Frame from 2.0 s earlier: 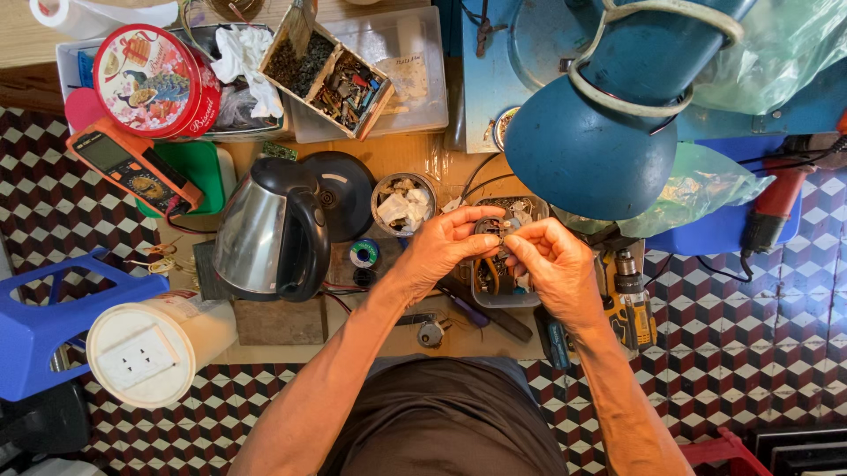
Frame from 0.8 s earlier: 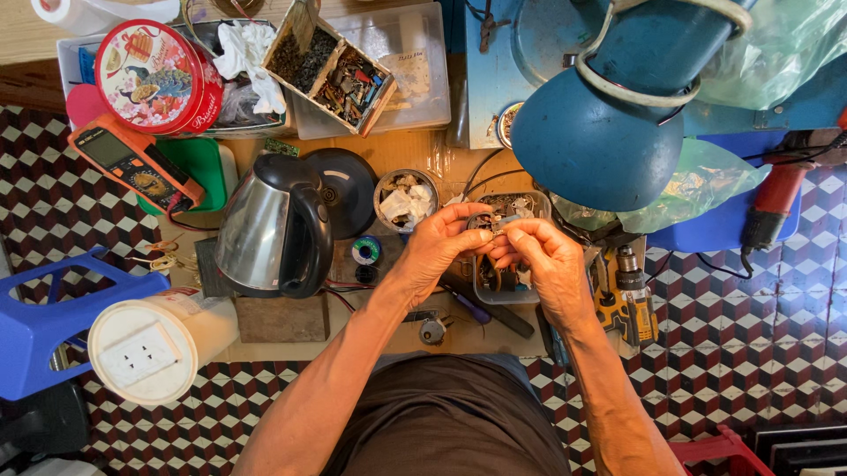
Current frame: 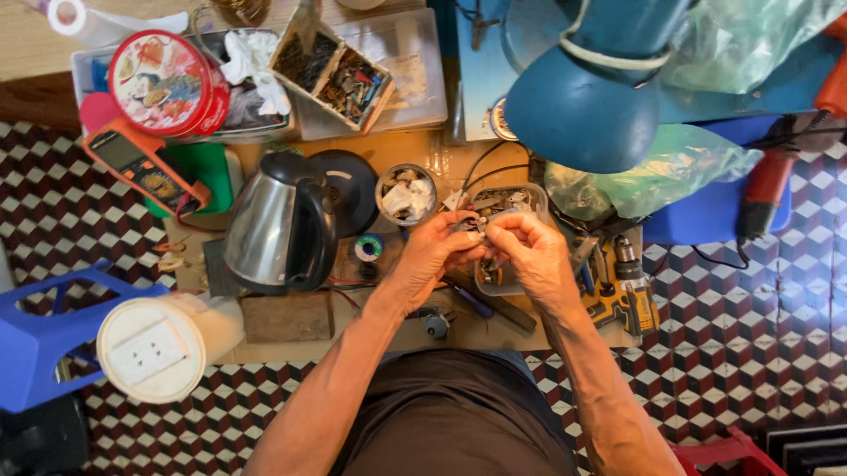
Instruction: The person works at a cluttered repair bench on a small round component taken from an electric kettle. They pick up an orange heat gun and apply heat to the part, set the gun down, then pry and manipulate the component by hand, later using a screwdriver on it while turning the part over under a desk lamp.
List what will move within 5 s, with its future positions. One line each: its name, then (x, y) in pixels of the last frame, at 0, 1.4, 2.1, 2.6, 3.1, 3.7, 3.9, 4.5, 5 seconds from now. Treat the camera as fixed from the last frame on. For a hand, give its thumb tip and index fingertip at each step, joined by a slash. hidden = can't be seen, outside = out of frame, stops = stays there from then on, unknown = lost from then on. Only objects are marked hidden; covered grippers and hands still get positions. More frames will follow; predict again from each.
orange soldering gun with vents: hidden outside outside outside outside outside outside (616, 308) (583, 196)
small metal component with white tip: (482, 229) (470, 284) (448, 248) hidden hidden (452, 268) (454, 265) (472, 241) (498, 141)
left hand: (469, 236)/(472, 222) (459, 285)/(465, 284) (440, 251)/(445, 248) (416, 269)/(415, 268) (436, 250)/(436, 250) (446, 271)/(450, 271) (447, 270)/(451, 270) (465, 249)/(470, 245) (493, 151)/(493, 149)
right hand: (494, 229)/(489, 230) (483, 278)/(475, 278) (733, 199)/(741, 189) (743, 55)/(814, 43) outside (731, 374)/(737, 371) (702, 376)/(711, 373) (560, 259)/(570, 249) (532, 186)/(536, 193)

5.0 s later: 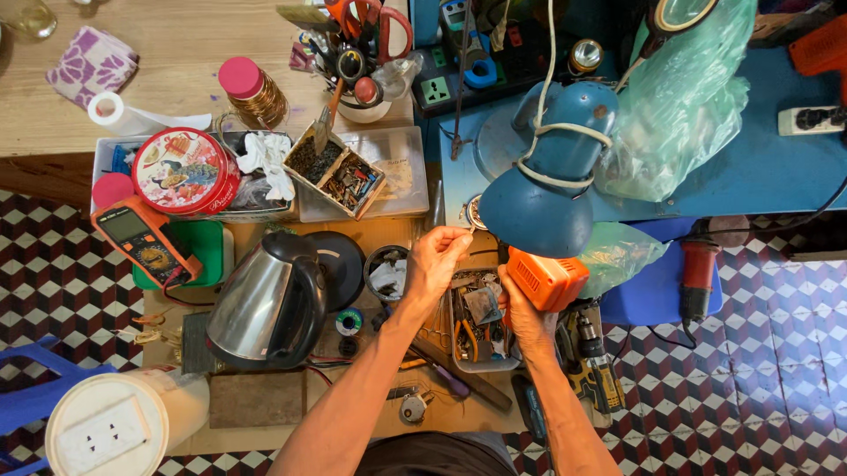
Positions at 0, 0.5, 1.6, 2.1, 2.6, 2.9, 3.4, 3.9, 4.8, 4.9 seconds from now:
small metal component with white tip: (471, 230) (490, 232) stops
left hand: (467, 238)/(467, 236) (485, 234)/(485, 230) stops
right hand: (502, 269)/(505, 276) (508, 288)/(521, 288) (517, 291)/(521, 289) (507, 298)/(510, 293) stops

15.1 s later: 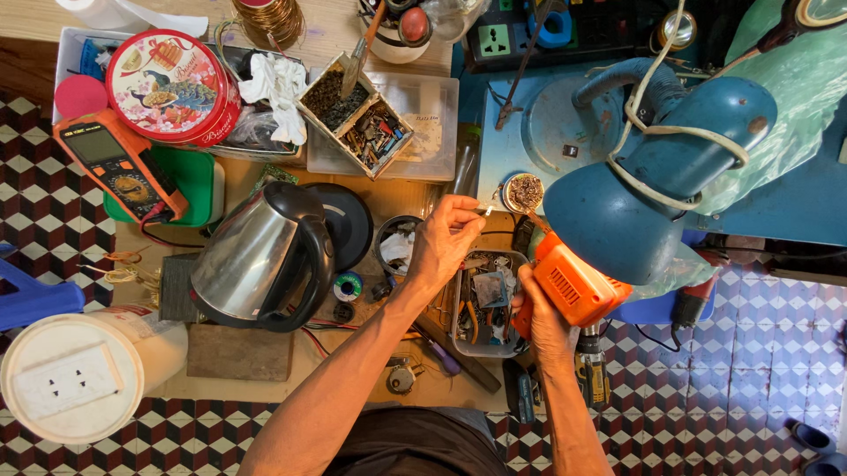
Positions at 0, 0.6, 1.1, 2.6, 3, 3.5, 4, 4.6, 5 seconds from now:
orange soldering gun with vents: (577, 284) (583, 293) (581, 351) (567, 353) (569, 356) (589, 378) (584, 370) (573, 340) (570, 314)
small metal component with white tip: (486, 212) (489, 215) (498, 246) (505, 250) (507, 257) (494, 250) (482, 243) (483, 220) (489, 212)
left hand: (481, 222)/(474, 205) (482, 224)/(477, 208) (489, 257)/(491, 250) (494, 259)/(496, 251) (495, 260)/(498, 252) (477, 261)/(483, 257) (469, 247)/(479, 237) (472, 221)/(479, 213) (480, 209)/(483, 203)
right hand: (525, 273)/(527, 270) (529, 280)/(530, 277) (524, 329)/(530, 315) (506, 344)/(509, 330) (511, 352)/(518, 329) (531, 354)/(540, 339) (528, 349)/(534, 334) (515, 325)/(521, 310) (514, 306)/(520, 292)

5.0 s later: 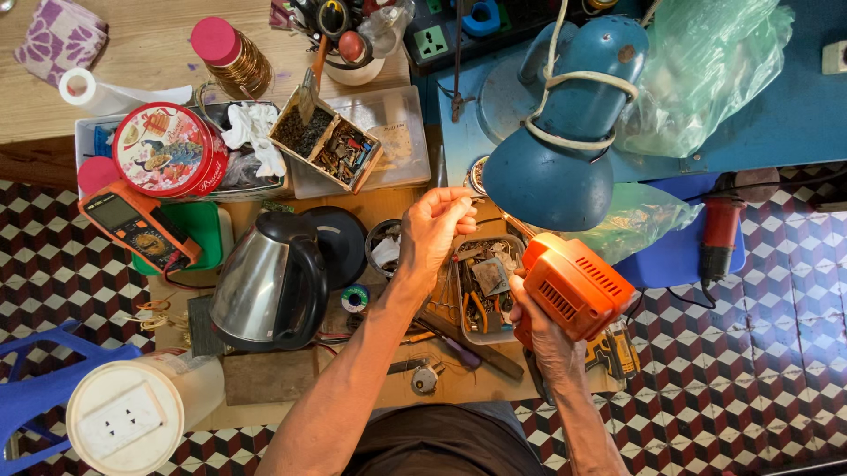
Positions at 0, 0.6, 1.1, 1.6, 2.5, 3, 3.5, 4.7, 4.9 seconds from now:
orange soldering gun with vents: (573, 286) (582, 280) (609, 365) (572, 289) (569, 277) (576, 276) (580, 250) (587, 283) (585, 283)
small metal component with white tip: (475, 202) (478, 184) (461, 264) (478, 205) (478, 197) (478, 198) (479, 215) (489, 210) (489, 210)
left hand: (465, 201)/(469, 196) (470, 201)/(471, 188) (449, 270)/(453, 261) (466, 215)/(468, 209) (465, 207)/(468, 202) (468, 211)/(470, 206) (472, 225)/(466, 208) (480, 221)/(483, 215) (480, 222)/(484, 215)
right hand: (515, 288)/(521, 273) (525, 285)/(528, 272) (551, 363)/(558, 352) (514, 294)/(518, 282) (510, 281)/(516, 270) (517, 274)/(520, 264) (529, 250)/(531, 251) (525, 289)/(530, 278) (522, 289)/(527, 278)

